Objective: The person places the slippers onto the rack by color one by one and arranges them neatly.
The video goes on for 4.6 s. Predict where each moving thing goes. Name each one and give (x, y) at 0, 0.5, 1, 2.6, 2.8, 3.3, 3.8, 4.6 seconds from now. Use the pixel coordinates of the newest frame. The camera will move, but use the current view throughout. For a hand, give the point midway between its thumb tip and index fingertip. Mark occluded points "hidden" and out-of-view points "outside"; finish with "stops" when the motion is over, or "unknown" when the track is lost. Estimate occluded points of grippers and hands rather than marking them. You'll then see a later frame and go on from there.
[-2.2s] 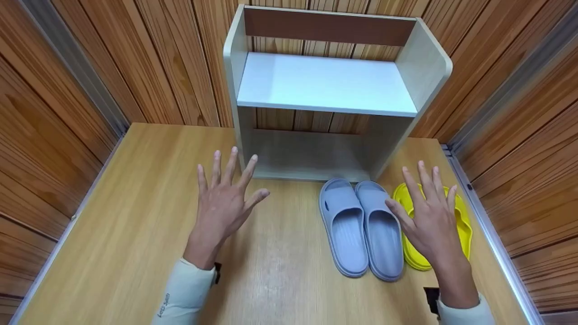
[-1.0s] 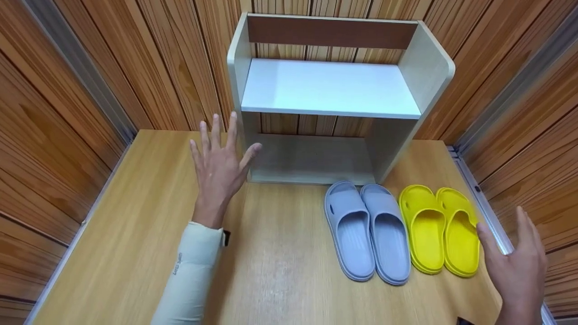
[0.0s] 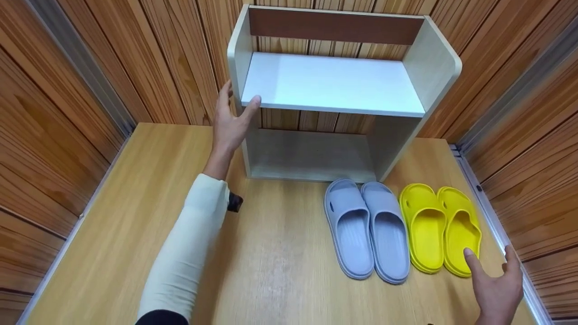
yellow slipper: (460, 230) (460, 230) (460, 229) hidden (466, 230) (468, 225) (488, 213) (495, 197)
right hand: (495, 248) (475, 252) (467, 258) unknown

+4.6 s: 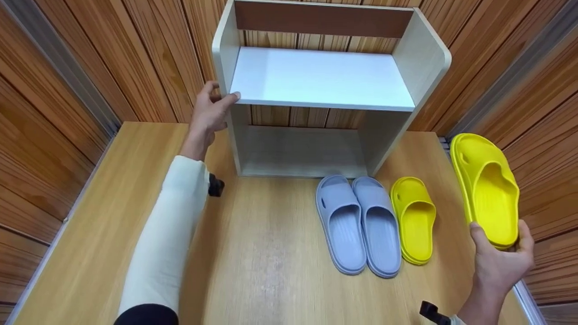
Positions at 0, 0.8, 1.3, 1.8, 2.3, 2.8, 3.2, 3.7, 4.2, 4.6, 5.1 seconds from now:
yellow slipper: (486, 190) (495, 178) (513, 159) (503, 145) (466, 131) (439, 121) (426, 109) (408, 99) (396, 85) (389, 81) (384, 81)
right hand: (498, 224) (509, 214) (525, 204) (518, 193) (486, 182) (464, 167) (451, 150) (432, 132) (418, 113) (409, 105) (400, 97)

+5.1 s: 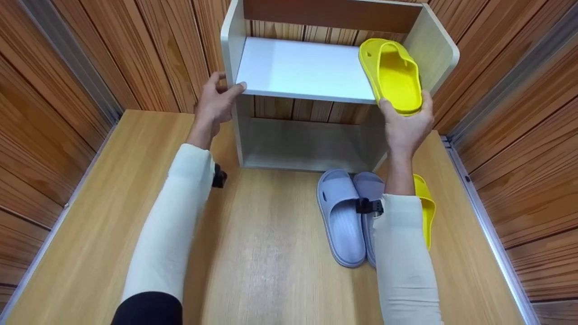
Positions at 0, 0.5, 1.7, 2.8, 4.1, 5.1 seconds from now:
right hand: (406, 93) (404, 94) (411, 109) (467, 135) (454, 196) (433, 224)

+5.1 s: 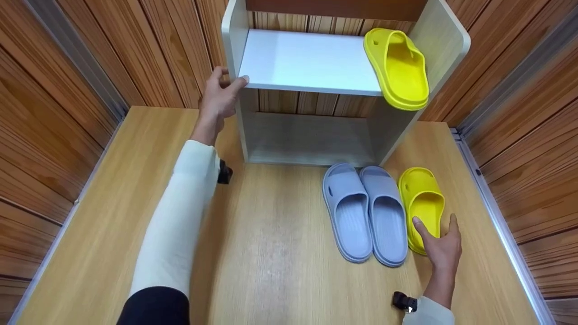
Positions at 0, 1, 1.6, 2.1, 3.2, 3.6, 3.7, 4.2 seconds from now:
yellow slipper: (423, 209) (423, 208) (422, 206) (429, 203) (464, 187) (482, 178) (485, 176) (506, 167)
right hand: (442, 218) (428, 228) (427, 231) (441, 223) (473, 211) (488, 205) (492, 204) (509, 198)

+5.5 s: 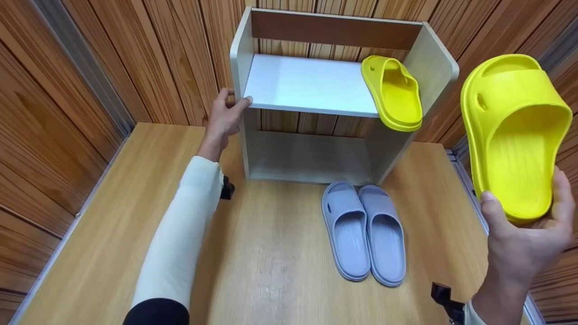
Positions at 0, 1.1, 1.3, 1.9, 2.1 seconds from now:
yellow slipper: (515, 137) (462, 91) (452, 90) (415, 86) hidden
right hand: (522, 181) (478, 136) (469, 131) (433, 124) unknown

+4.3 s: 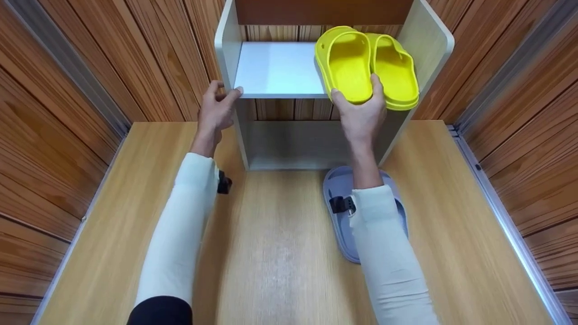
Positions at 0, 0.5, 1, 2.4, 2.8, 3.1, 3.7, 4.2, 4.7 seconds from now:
right hand: (358, 83) (353, 84) (350, 83) (345, 94) (345, 104) (357, 112) (395, 124) (443, 145) (443, 166)

